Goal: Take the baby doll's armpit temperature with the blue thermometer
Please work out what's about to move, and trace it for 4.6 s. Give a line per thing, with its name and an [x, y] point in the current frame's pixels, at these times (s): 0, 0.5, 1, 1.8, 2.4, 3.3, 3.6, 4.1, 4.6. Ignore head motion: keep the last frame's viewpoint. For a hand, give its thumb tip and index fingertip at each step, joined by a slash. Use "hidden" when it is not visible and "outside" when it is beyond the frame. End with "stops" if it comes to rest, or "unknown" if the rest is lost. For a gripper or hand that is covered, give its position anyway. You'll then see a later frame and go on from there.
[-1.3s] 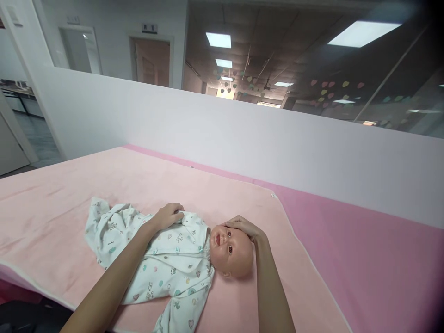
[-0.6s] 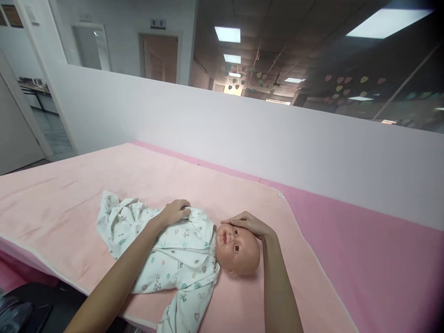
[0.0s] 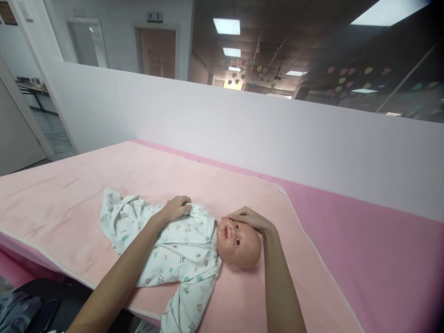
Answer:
blue-tipped thermometer: hidden hidden hidden hidden hidden [216, 202] [239, 258] [240, 294] [244, 297]
left hand: [190, 206]/[191, 209] [190, 206]/[190, 209] [190, 205]/[191, 208] [203, 226]/[205, 224] [197, 212]/[198, 213] [205, 233]/[208, 229] [205, 235]/[209, 227] [204, 233]/[203, 229] [202, 225]/[205, 219]
right hand: [232, 215]/[224, 218] [230, 216]/[223, 220] [231, 212]/[225, 215] [227, 222]/[229, 231] [209, 214]/[207, 220] [245, 206]/[236, 201] [270, 281]/[260, 263] [262, 324]/[252, 308] [203, 260]/[194, 240]

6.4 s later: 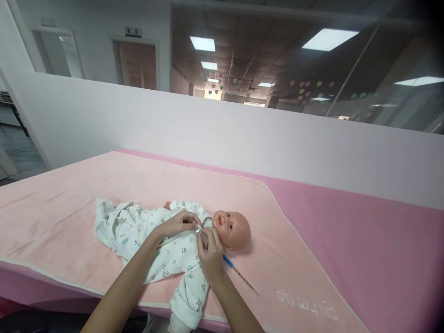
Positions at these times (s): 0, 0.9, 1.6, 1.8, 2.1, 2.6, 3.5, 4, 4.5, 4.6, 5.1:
left hand: [199, 226]/[200, 228] [186, 233]/[189, 230] [187, 232]/[187, 232] [187, 238]/[192, 226] [186, 236]/[191, 226] [184, 234]/[189, 228] [183, 234]/[190, 229] [181, 233]/[186, 235] [182, 232]/[183, 235] [182, 231]/[183, 235] [182, 228]/[185, 232]
right hand: [200, 233]/[198, 232] [192, 233]/[187, 225] [194, 230]/[191, 232] [196, 230]/[193, 231] [196, 230]/[193, 230] [198, 229]/[193, 228] [196, 230]/[192, 229] [194, 230]/[190, 230] [192, 232]/[191, 226] [185, 236]/[188, 224] [184, 237]/[184, 225]

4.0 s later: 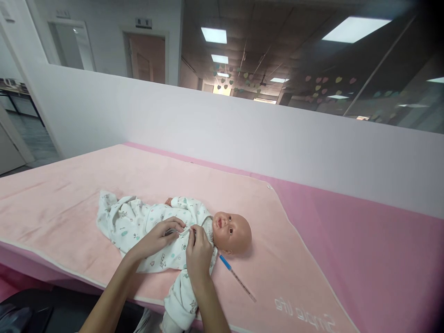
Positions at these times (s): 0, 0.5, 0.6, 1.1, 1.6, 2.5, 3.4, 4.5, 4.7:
left hand: [179, 232]/[184, 234] [180, 231]/[182, 234] [180, 229]/[181, 234] [181, 227]/[184, 230] [182, 226]/[181, 234] [182, 228]/[186, 230] [163, 241]/[170, 228] [160, 241]/[161, 237] [163, 241]/[165, 231]
right hand: [193, 230]/[189, 229] [190, 231]/[190, 225] [183, 235]/[187, 223] [182, 236]/[183, 223] [180, 235]/[182, 228] [181, 233]/[183, 230] [171, 237]/[168, 237] [169, 232]/[169, 237] [170, 233]/[170, 237]

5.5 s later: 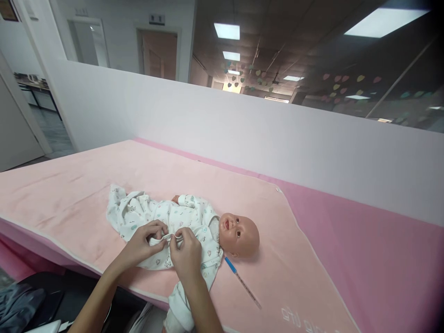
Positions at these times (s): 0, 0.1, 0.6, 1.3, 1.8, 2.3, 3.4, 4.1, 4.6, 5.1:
blue-tipped thermometer: [243, 282] [243, 282] [243, 282] [243, 282] [243, 282] [243, 282] [260, 273] [262, 229] [262, 258] [240, 279]
left hand: [165, 240]/[153, 243] [166, 243]/[152, 247] [168, 237]/[166, 234] [163, 238]/[169, 236] [166, 238]/[172, 234] [166, 231]/[169, 229] [157, 221]/[157, 211] [160, 222]/[159, 215] unknown
right hand: [176, 236]/[175, 238] [176, 239]/[175, 241] [178, 235]/[175, 239] [177, 231]/[175, 236] [178, 231]/[176, 236] [178, 231]/[176, 234] [281, 287]/[275, 295] [301, 217]/[319, 257] [286, 249]/[289, 284] [260, 276]/[255, 292]

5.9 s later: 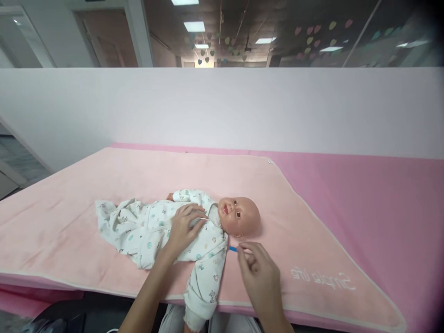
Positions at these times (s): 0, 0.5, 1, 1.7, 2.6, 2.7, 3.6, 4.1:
left hand: [205, 218]/[208, 219] [200, 214]/[206, 216] [199, 220]/[204, 218] [183, 224]/[185, 223] [187, 226]/[188, 231] [188, 225]/[189, 230] [171, 236]/[175, 229] [164, 237]/[165, 240]
right hand: [240, 248]/[237, 247] [204, 221]/[203, 218] [205, 222]/[202, 218] [209, 224]/[207, 221] [190, 234]/[187, 231] [190, 234]/[187, 230] [197, 233]/[194, 228] [197, 233]/[194, 228]

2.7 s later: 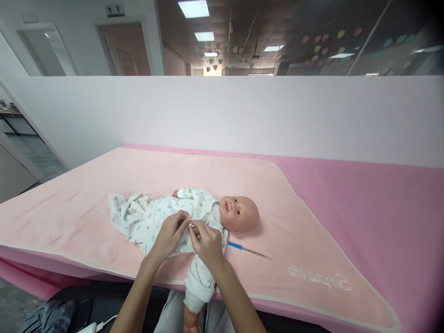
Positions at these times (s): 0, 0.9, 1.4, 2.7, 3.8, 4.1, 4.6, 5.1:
left hand: [191, 217]/[192, 222] [176, 226]/[179, 221] [170, 227]/[171, 230] [171, 228]/[176, 224] [172, 233]/[177, 228] [168, 231]/[171, 229] [170, 215]/[175, 211] [211, 220]/[210, 215]
right hand: [192, 226]/[190, 223] [199, 226]/[196, 221] [199, 226]/[196, 222] [200, 225]/[196, 223] [204, 233]/[197, 230] [203, 233]/[197, 230] unknown

